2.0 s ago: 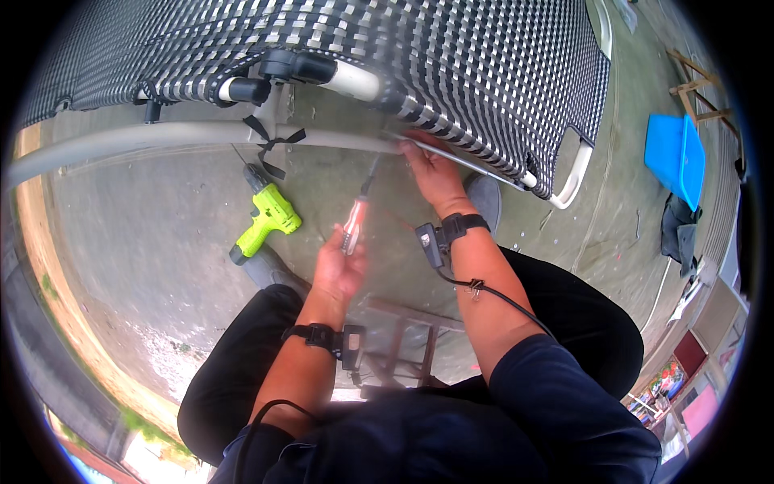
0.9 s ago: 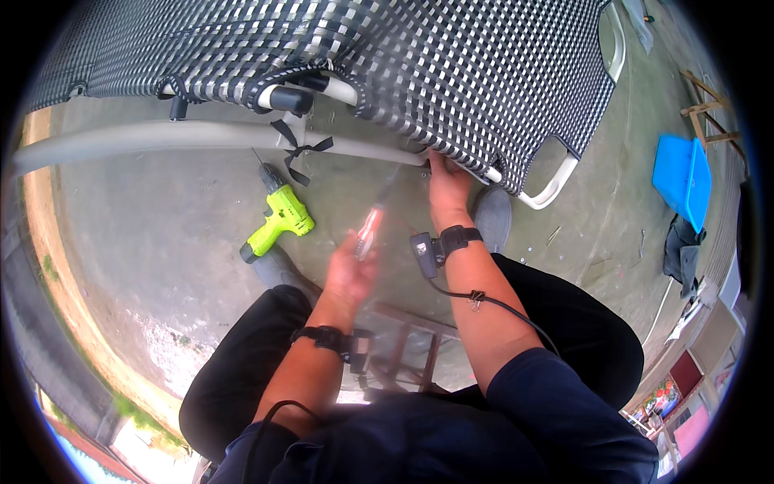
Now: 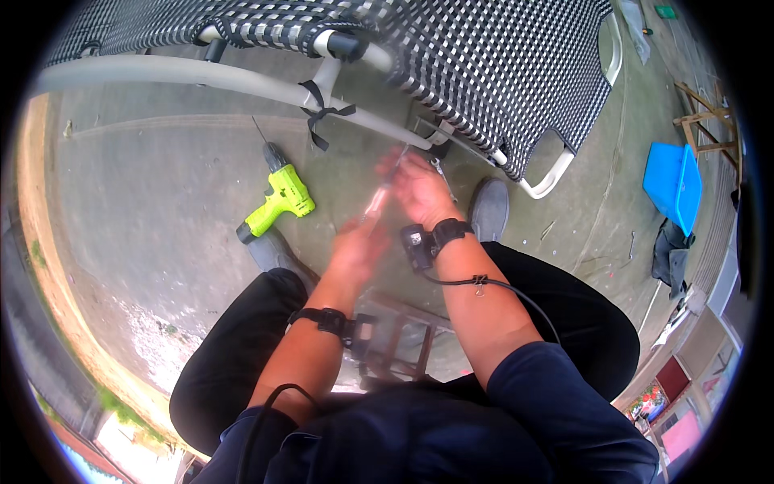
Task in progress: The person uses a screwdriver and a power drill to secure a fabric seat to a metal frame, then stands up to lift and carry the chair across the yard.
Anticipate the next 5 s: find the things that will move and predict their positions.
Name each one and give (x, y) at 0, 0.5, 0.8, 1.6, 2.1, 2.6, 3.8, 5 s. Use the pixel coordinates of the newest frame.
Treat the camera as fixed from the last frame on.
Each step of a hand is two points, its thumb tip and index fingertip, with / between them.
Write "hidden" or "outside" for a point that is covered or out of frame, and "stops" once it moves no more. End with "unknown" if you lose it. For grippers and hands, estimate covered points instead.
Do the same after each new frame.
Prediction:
red and white handled screwdriver: (380, 198) (379, 198) (379, 197) (379, 203) (378, 204) (378, 204) (409, 245) hidden
left hand: (372, 211)/(373, 214) (360, 209)/(373, 216) (360, 208)/(373, 216) (358, 211)/(375, 218) (354, 212)/(371, 214) (357, 218)/(373, 220) (277, 160)/(282, 156) (403, 54)/(402, 38)
right hand: (403, 159)/(393, 151) (402, 159)/(396, 153) (403, 158)/(395, 154) (403, 158)/(395, 156) (402, 154)/(396, 154) (401, 154)/(400, 153) (386, 161)/(391, 152) (411, 61)/(389, 23)

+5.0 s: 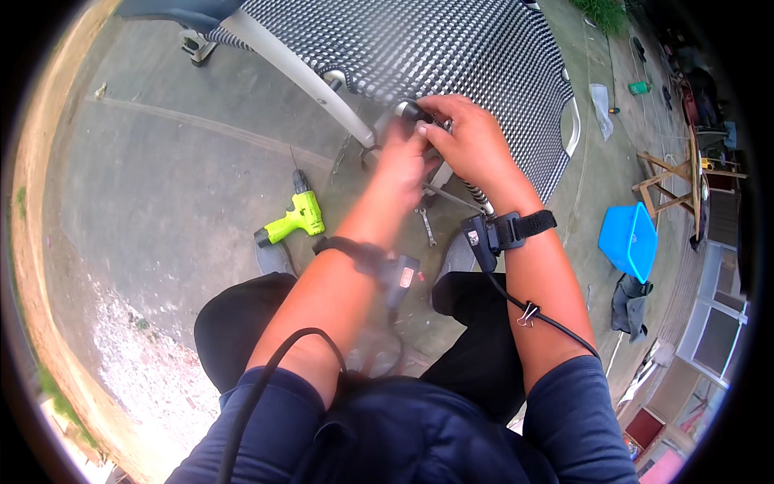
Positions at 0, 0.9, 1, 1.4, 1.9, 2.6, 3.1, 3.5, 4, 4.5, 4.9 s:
left hand: (424, 123)/(424, 113) (410, 128)/(416, 112) (410, 127)/(416, 113) (413, 123)/(422, 115) (418, 121)/(426, 108) (405, 111)/(411, 104) (405, 112)/(412, 106) (405, 116)/(411, 111) (400, 114)/(405, 113) stops
right hand: (433, 127)/(425, 104) (430, 120)/(435, 105) (430, 120)/(436, 106) (428, 118)/(423, 104) (436, 115)/(429, 98) (438, 121)/(431, 100) (436, 121)/(436, 106) (429, 129)/(432, 117) stops

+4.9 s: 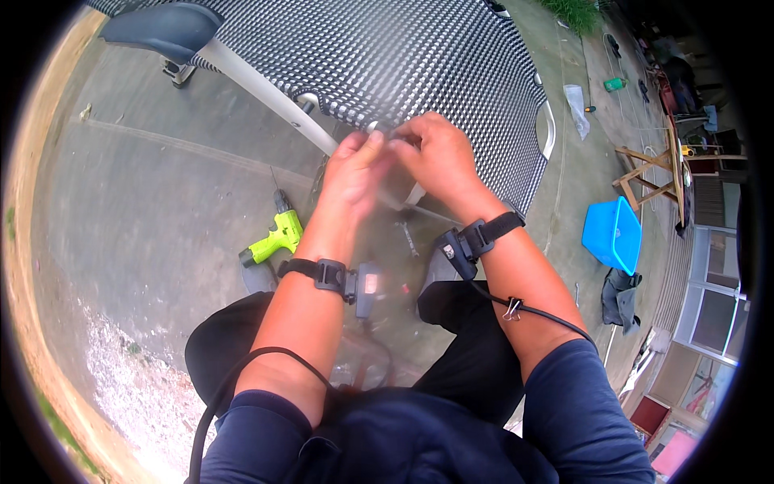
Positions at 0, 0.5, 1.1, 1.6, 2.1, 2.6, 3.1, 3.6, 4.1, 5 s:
left hand: (379, 133)/(381, 132) (380, 140)/(382, 127) (407, 138)/(404, 125) (410, 143)/(402, 133) (405, 145)/(401, 125) (395, 144)/(397, 134) (372, 137)/(383, 138) (379, 138)/(376, 131) (376, 134)/(367, 127) (377, 136)/(377, 124)
right hand: (400, 144)/(405, 135) (404, 143)/(399, 132) (385, 142)/(389, 122) (380, 137)/(386, 122) (385, 137)/(386, 123) (398, 145)/(397, 131) (400, 146)/(394, 136) (401, 144)/(393, 134) (394, 142)/(393, 130) (388, 138)/(394, 137)

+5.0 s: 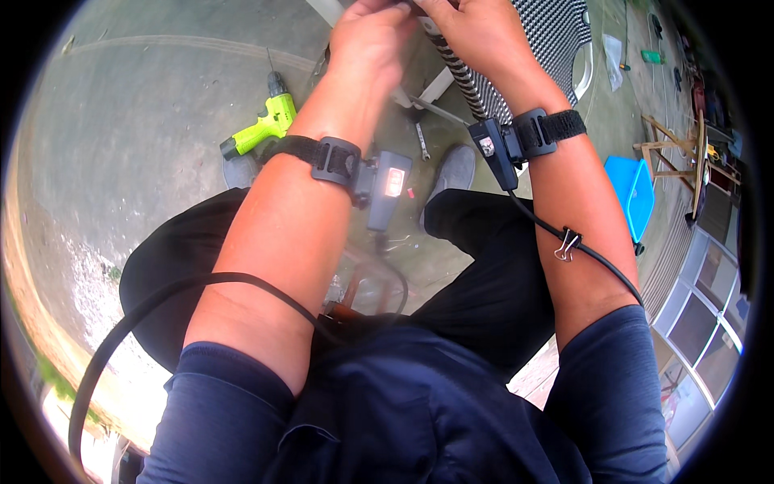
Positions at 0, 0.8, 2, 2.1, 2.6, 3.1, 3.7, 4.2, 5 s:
left hand: (404, 2)/outside (403, 7)/(396, 4) outside outside outside/(403, 1) outside (387, 3)/(395, 4) (387, 2)/outside (388, 2)/outside

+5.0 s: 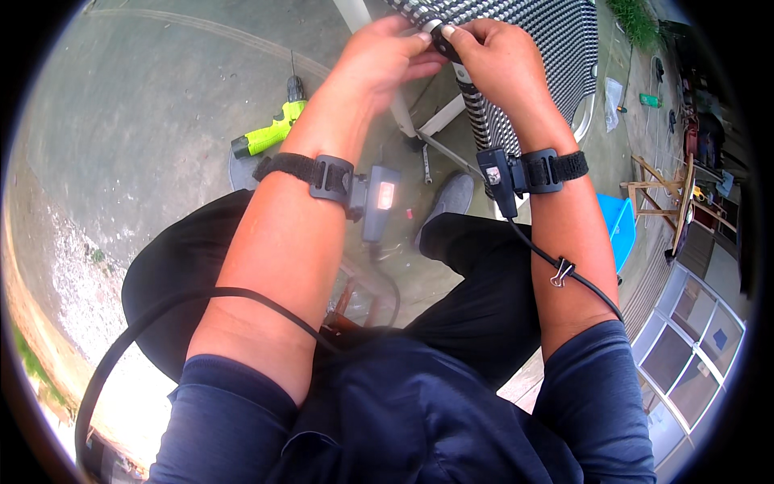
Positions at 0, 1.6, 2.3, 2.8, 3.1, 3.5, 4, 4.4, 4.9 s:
lime green cordless drill: (285, 120) (285, 120) (285, 120) (285, 120) (299, 109) (305, 111) (361, 158) (492, 253) (474, 258)
left hand: (431, 35)/(431, 26) (426, 34)/(427, 27) (349, 96)/(345, 90) (292, 163)/(293, 144) (272, 150)/(275, 125) (279, 148)/(280, 119) (313, 189)/(308, 154) (362, 256)/(371, 186) (382, 258)/(369, 222)
right hand: (454, 33)/(460, 42) (454, 52)/(461, 39) (444, 57)/(448, 43) (447, 68)/(453, 50) (475, 82)/(481, 65) (498, 76)/(503, 64) (540, 78)/(539, 72) (587, 87)/(583, 82) (626, 108)/(620, 100)

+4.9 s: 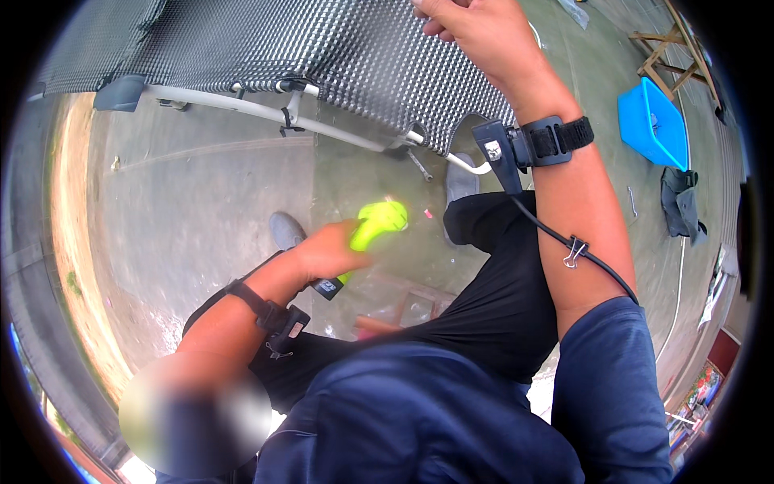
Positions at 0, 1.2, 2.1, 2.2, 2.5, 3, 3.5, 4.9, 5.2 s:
lime green cordless drill: (377, 221) (264, 154) (117, 328) (113, 351) hidden hidden hidden hidden hidden
left hand: (370, 258)/(360, 234) (226, 236)/(246, 170) (206, 265)/(203, 219) (219, 269)/(217, 226) (243, 335)/(244, 277) (231, 349)/(239, 291) (214, 346)/(224, 286) (206, 326)/(223, 270) (206, 321)/(223, 268)
right hand: outside (397, 7)/(404, 8) (328, 25)/(328, 32) (319, 31)/(316, 33) (275, 34)/(273, 35) (254, 35)/(254, 36) (240, 37)/(245, 36) (251, 26)/(255, 24) (252, 26)/(260, 23)

